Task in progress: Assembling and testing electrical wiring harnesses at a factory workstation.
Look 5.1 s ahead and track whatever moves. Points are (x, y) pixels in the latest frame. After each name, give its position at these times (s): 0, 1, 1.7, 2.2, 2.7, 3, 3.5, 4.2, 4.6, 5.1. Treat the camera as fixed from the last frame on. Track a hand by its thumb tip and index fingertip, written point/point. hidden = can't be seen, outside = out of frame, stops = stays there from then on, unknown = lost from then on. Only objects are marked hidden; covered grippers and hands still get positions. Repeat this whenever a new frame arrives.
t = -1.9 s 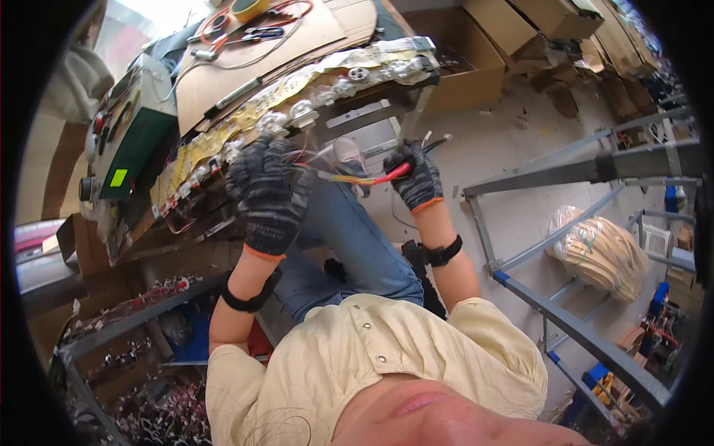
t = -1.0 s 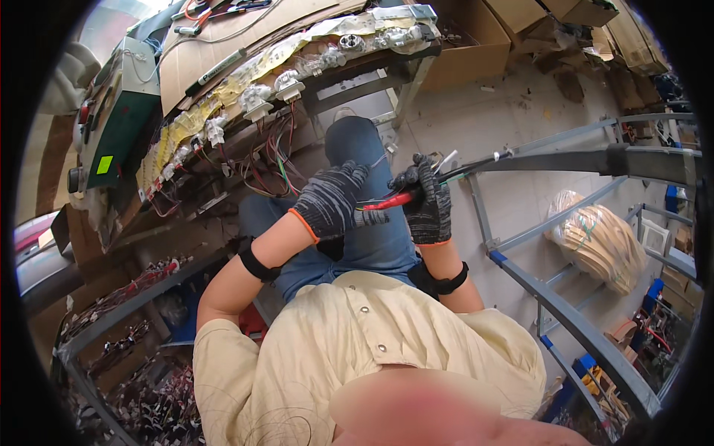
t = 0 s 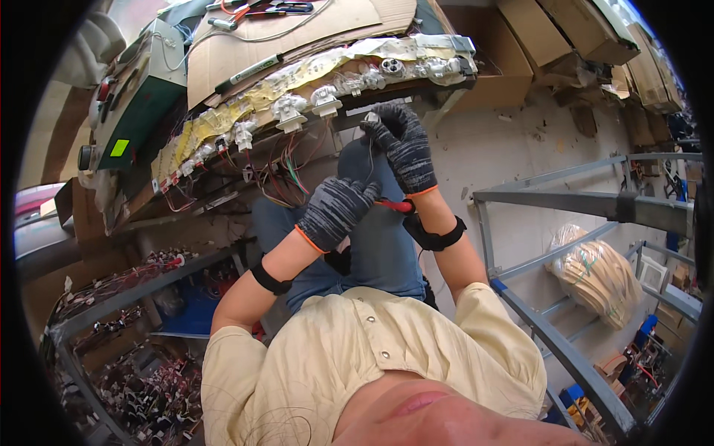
multicolored wiring harness: (382, 203) (369, 138) (438, 178) (402, 255) (386, 253) (394, 250) (412, 192) (402, 184) (406, 192) (419, 189)
left hand: (364, 203)/(367, 195) (365, 149)/(376, 129) (444, 196)/(446, 183) (412, 178)/(424, 176) (427, 193)/(435, 185) (417, 209)/(428, 200) (403, 203)/(416, 187) (398, 197)/(400, 176) (402, 197)/(406, 178) (408, 192)/(420, 168)
right hand: (370, 127)/(374, 118) (397, 178)/(381, 192) (428, 210)/(407, 188) (530, 203)/(517, 206) (442, 208)/(388, 213) (460, 141)/(437, 135) (488, 110)/(483, 99) (472, 85)/(459, 92) (472, 84)/(460, 91) (442, 104)/(439, 104)

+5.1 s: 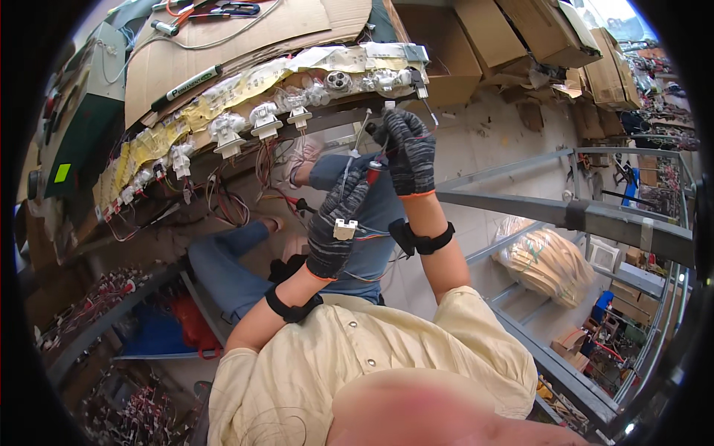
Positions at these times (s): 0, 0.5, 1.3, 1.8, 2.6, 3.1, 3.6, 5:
multicolored wiring harness: (363, 206) (376, 229) (377, 226) (374, 228) (373, 226) (374, 223) (373, 212) (360, 232)
left hand: (351, 210)/(364, 185) (349, 222)/(359, 197) (350, 211)/(357, 185) (351, 219)/(356, 190) (350, 210)/(359, 185) (355, 218)/(365, 193) (365, 212)/(374, 190) (362, 196)/(368, 176)
right hand: (388, 117)/(385, 116) (395, 102)/(387, 107) (400, 106)/(392, 112) (402, 107)/(393, 110) (407, 110)/(396, 115) (402, 103)/(394, 109) (378, 108)/(368, 108) (373, 162)/(372, 155)

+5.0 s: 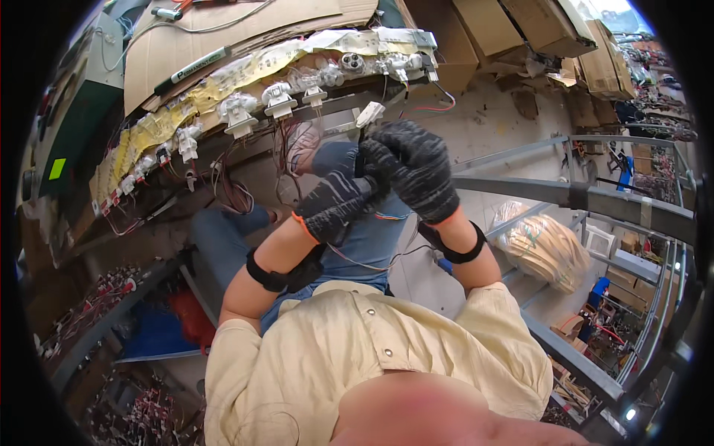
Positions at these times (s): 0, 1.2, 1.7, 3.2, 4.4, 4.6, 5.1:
multicolored wiring harness: (379, 212) (358, 173) (358, 174) (286, 188) (245, 201) (246, 206) (238, 193)
left hand: (381, 177)/(385, 158) (371, 161)/(383, 145) (376, 154)/(387, 153) (211, 152)/(186, 145) (175, 176)/(179, 183) (168, 175)/(175, 184) (179, 170)/(176, 177)
right hand: (395, 143)/(394, 136) (384, 86)/(384, 68) (384, 79)/(386, 61) (375, 61)/(382, 44) (381, 56)/(382, 44) (372, 69)/(382, 48) (372, 63)/(382, 42)

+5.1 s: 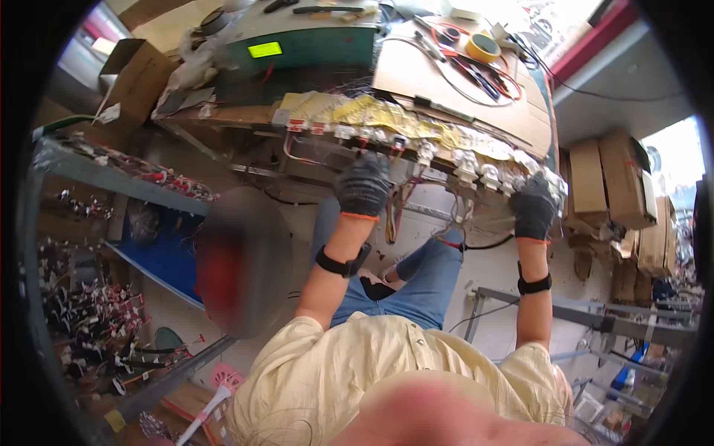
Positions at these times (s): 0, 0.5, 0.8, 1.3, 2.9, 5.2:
multicolored wiring harness: (397, 212) (391, 201) (404, 203) (401, 202) (384, 182) (407, 352)
marker pen with black cap: (443, 109) (443, 109) (443, 109) (451, 105) (430, 106) (455, 87)
left hand: (375, 161)/(366, 164) (400, 265)/(425, 241) (441, 331)/(482, 326) (422, 101)/(424, 98) (407, 109)/(399, 78) (380, 360)/(400, 342)
right hand: (526, 183)/(537, 172) (526, 190)/(539, 172) (538, 198)/(549, 175) (459, 252)/(449, 257) (376, 180)/(373, 176) (474, 305)/(472, 294)

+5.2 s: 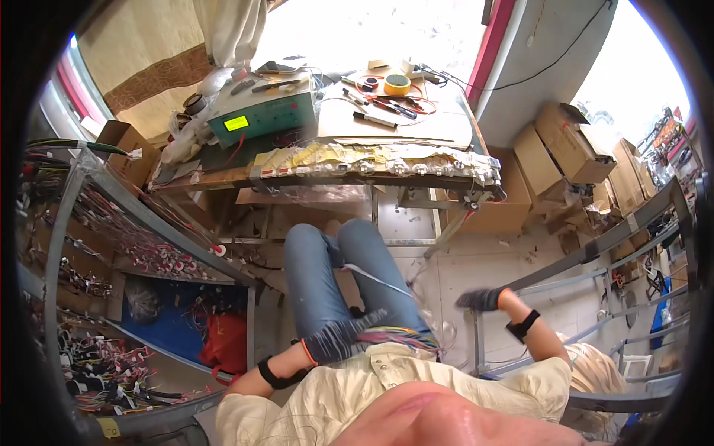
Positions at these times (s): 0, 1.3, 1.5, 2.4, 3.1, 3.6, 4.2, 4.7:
multicolored wiring harness: (396, 334) (475, 247) (527, 222) (624, 213) stops
multicolored wiring harness: hidden hidden hidden hidden hidden hidden (103, 342) (301, 311)
left hand: (373, 350)/(388, 329) (450, 220)/(455, 210) (534, 156)/(535, 149) (521, 185)/(524, 151) unknown
right hand: (459, 297)/(455, 290) (461, 294)/(467, 281) (501, 347)/(496, 334) (495, 405)/(495, 403) (428, 237)/(427, 225) (428, 245)/(425, 234) (381, 278)/(377, 270) (321, 331)/(308, 331)

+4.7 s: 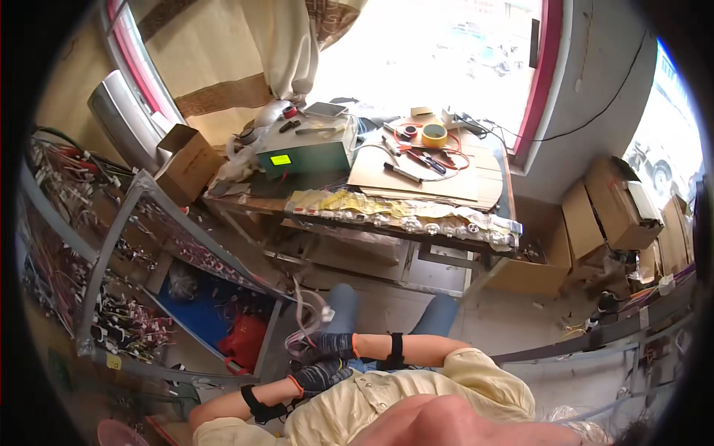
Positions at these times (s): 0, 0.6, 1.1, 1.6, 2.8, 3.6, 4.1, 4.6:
multicolored wiring harness: (303, 329) (380, 310) (403, 357) (379, 371) (294, 309) (285, 304) stops
left hand: (346, 376)/(340, 363) (311, 307)/(308, 291) (314, 345)/(314, 335) (313, 348)/(316, 345) (286, 319)/(299, 313) (285, 310)/(294, 311) (297, 315)/(299, 304) (297, 311)/(296, 305)
right hand: (313, 351)/(304, 347) (502, 295)/(487, 287) (570, 362)/(567, 341) (471, 379)/(480, 376) (308, 233)/(306, 231) (309, 226)/(311, 226) (306, 220)/(301, 227) (305, 219)/(301, 229)

